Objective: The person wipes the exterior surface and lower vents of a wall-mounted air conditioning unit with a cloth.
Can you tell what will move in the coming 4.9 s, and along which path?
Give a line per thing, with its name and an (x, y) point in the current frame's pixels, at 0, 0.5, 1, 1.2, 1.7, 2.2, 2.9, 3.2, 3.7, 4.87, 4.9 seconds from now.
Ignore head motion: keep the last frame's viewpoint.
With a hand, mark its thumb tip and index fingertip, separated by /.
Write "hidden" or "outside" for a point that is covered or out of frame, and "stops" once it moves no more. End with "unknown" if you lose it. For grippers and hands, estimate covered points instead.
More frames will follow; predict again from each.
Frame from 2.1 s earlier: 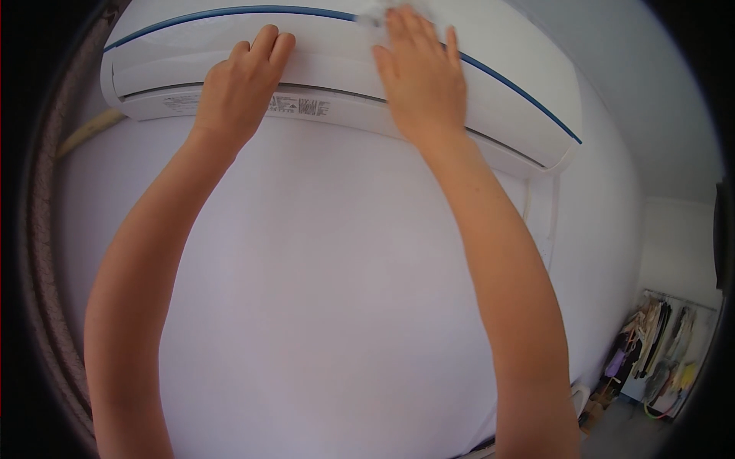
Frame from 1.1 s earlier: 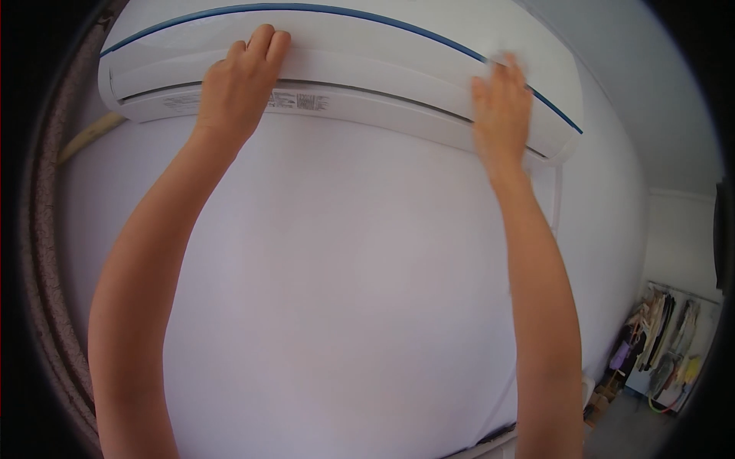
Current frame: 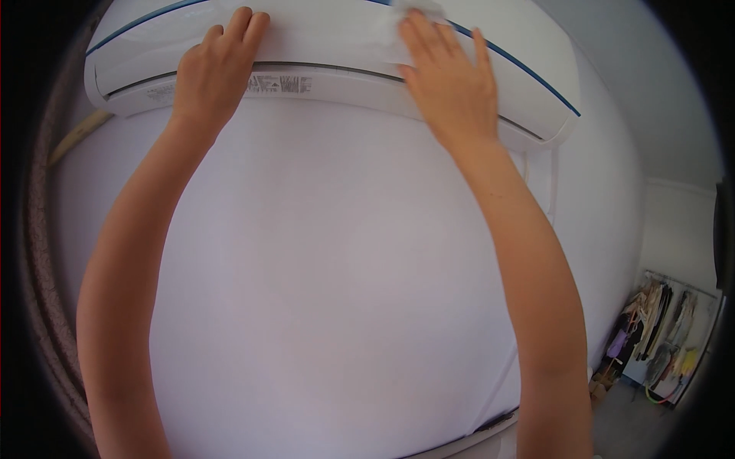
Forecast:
white cleaning wipe: (408, 25) (355, 6) (388, 52) (296, 38) (458, 72) (277, 33) (261, 10) (216, 21) (432, 40) (292, 3) (298, 7)
left hand: (232, 59)/(250, 25) (231, 51)/(253, 24) (241, 51)/(258, 26) (238, 53)/(255, 26) (238, 53)/(257, 28) (233, 53)/(246, 31) (213, 66)/(217, 71) (213, 67)/(217, 74) (217, 67)/(222, 63) (227, 45)/(233, 64) (229, 44)/(234, 63)
right hand: (409, 69)/(413, 26) (365, 62)/(365, 15) (402, 87)/(395, 46) (329, 68)/(317, 27) (431, 107)/(454, 66) (307, 71)/(292, 29) (271, 49)/outside (252, 52)/(231, 15) (438, 88)/(420, 48) (317, 46)/(286, 17) (324, 47)/(292, 18)

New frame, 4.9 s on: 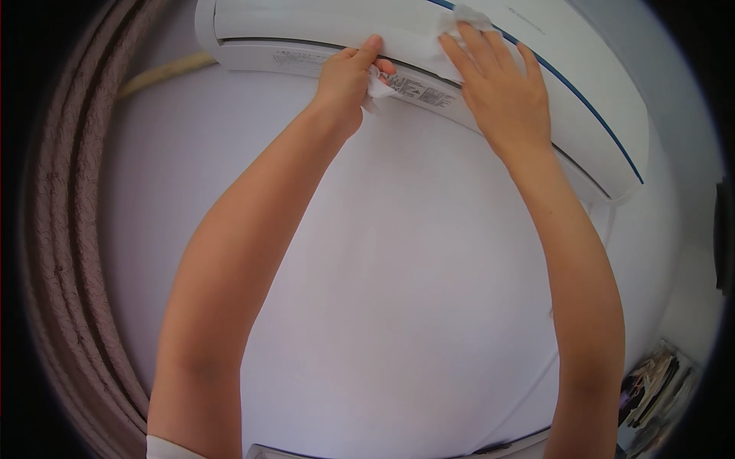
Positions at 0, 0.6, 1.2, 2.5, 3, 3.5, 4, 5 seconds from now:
white cleaning wipe: (459, 30) (453, 27) (517, 67) (531, 43) (531, 28) (530, 32) (561, 62) (609, 125)
crumpled white tissue: (377, 90) (382, 90) (384, 93) (368, 100) (356, 100) (362, 100) (353, 98) (348, 95)
left hand: (380, 36)/(381, 57) (380, 37)/(383, 60) (380, 39)/(385, 62) (376, 37)/(369, 65) (369, 36)/(361, 66) (368, 35)/(362, 61) (361, 34)/(355, 64) (360, 35)/(340, 70)
right hand: (471, 74)/(456, 39) (467, 73)/(442, 35) (499, 104)/(503, 63) (511, 60)/(527, 32) (518, 46)/(533, 19) (507, 50)/(523, 24) (540, 74)/(562, 43) (580, 137)/(601, 112)

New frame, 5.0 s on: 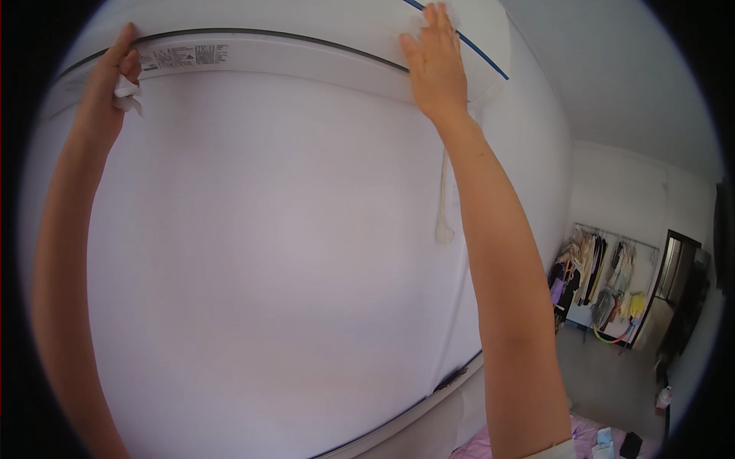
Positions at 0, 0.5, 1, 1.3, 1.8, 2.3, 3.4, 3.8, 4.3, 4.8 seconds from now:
white cleaning wipe: (443, 18) (486, 58) (490, 58) (495, 51) (496, 61) (489, 59) (498, 48) (510, 13) outside outside
crumpled white tissue: (127, 94) (128, 88) (77, 100) (193, 83) (266, 69) (241, 63) (276, 72) (288, 78) (308, 80) (293, 84)
left hand: (132, 26)/(116, 73) (144, 61)/(137, 33) unknown
right hand: (404, 38)/(432, 8) (473, 65)/(479, 55) (482, 69)/(487, 52) (489, 56)/(493, 42) (490, 73)/(495, 54) (490, 70)/(491, 50) (499, 59)/(493, 38) (508, 19)/(498, 7) outside outside

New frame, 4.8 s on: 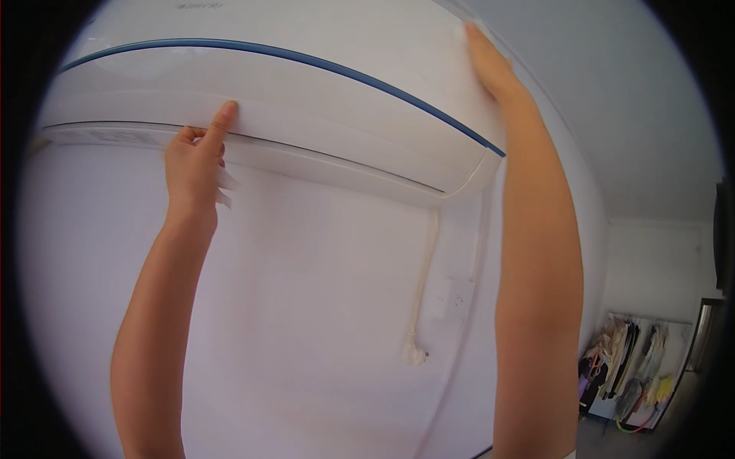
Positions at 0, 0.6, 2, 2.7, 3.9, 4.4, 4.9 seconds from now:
white cleaning wipe: (477, 25) (512, 92) (509, 102) (508, 118) (493, 156) (325, 40) (476, 85)
crumpled white tissue: (225, 186) (229, 184) (222, 185) (219, 179) (228, 174) (246, 185) (136, 147)
left hand: (239, 104)/(219, 141) (242, 101)/(224, 139) (241, 107)/(219, 145) (239, 106)/(217, 144) (247, 98)/(227, 133) (259, 110)/(240, 140) (130, 94)/(131, 113)
right hand: (470, 28)/(470, 26) (520, 92)/(507, 81) (508, 116)/(500, 99) (504, 122)/(504, 100) (479, 163)/(490, 132) (280, 71)/(300, 28) (458, 78)/(472, 72)

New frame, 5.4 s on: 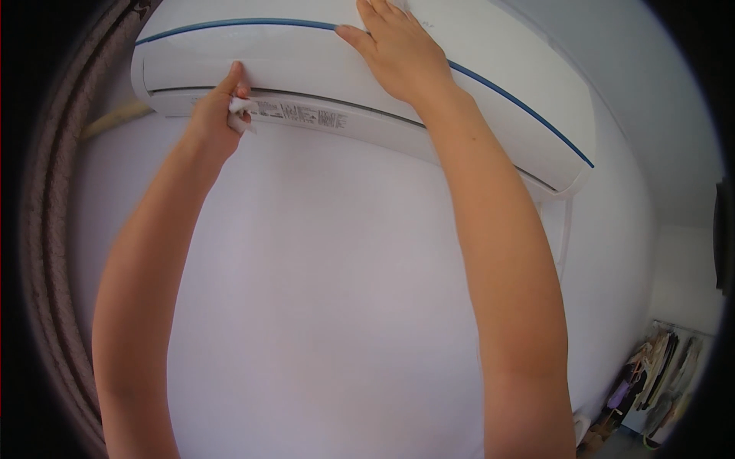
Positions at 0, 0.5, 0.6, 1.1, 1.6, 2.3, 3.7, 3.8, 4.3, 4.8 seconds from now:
white cleaning wipe: (401, 7) (476, 23) (438, 20) (509, 42) (453, 0) hidden hidden hidden outside hidden
crumpled white tissue: (241, 114) (245, 117) (245, 117) (252, 116) (261, 116) (261, 120) (268, 126) (267, 125) (278, 121) hidden
left hand: (238, 59)/(238, 82) (248, 61)/(247, 85) (246, 60)/(247, 83) (254, 59)/(251, 83) (262, 57)/(260, 81) (256, 64)/(256, 89) (254, 66)/(251, 102) (259, 62)/(259, 97) (260, 61)/(261, 95) (264, 72)/(272, 97)
right hand: (347, 28)/outside (441, 47)/(442, 25) (401, 45)/(415, 17) (486, 51)/(487, 35) (442, 22)/(431, 3) (256, 4)/outside outside outside outside (168, 21)/outside

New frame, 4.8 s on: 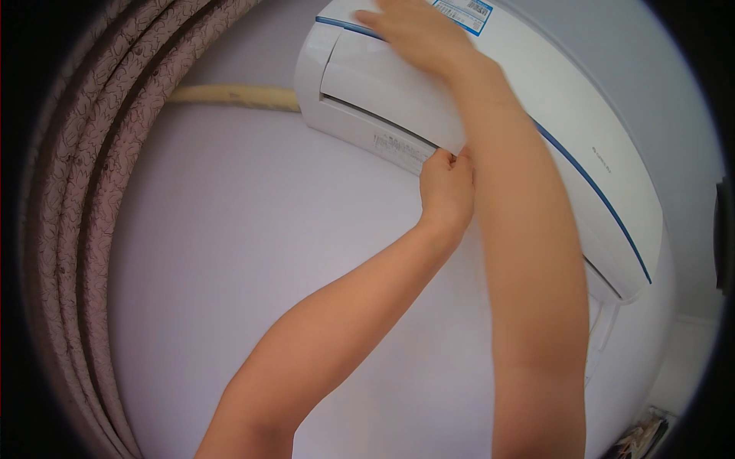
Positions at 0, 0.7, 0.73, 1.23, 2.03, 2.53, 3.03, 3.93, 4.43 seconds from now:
white cleaning wipe: hidden hidden hidden (476, 36) (636, 247) (649, 259) (635, 282) outside outside
crumpled white tissue: hidden hidden hidden (475, 206) (406, 164) (371, 129) (382, 428) outside hidden
left hand: (466, 143)/(463, 171) (468, 138)/(470, 166) (478, 142)/(479, 168) (470, 141)/(469, 165) (425, 112)/(417, 128) (400, 123)/(392, 115) (401, 377)/(396, 375) outside outside
right hand: (368, 14)/outside (346, 17)/outside (332, 24)/outside (437, 73)/(452, 33) (625, 264)/(640, 231) (641, 276)/(653, 249) (633, 291)/(646, 266) outside outside

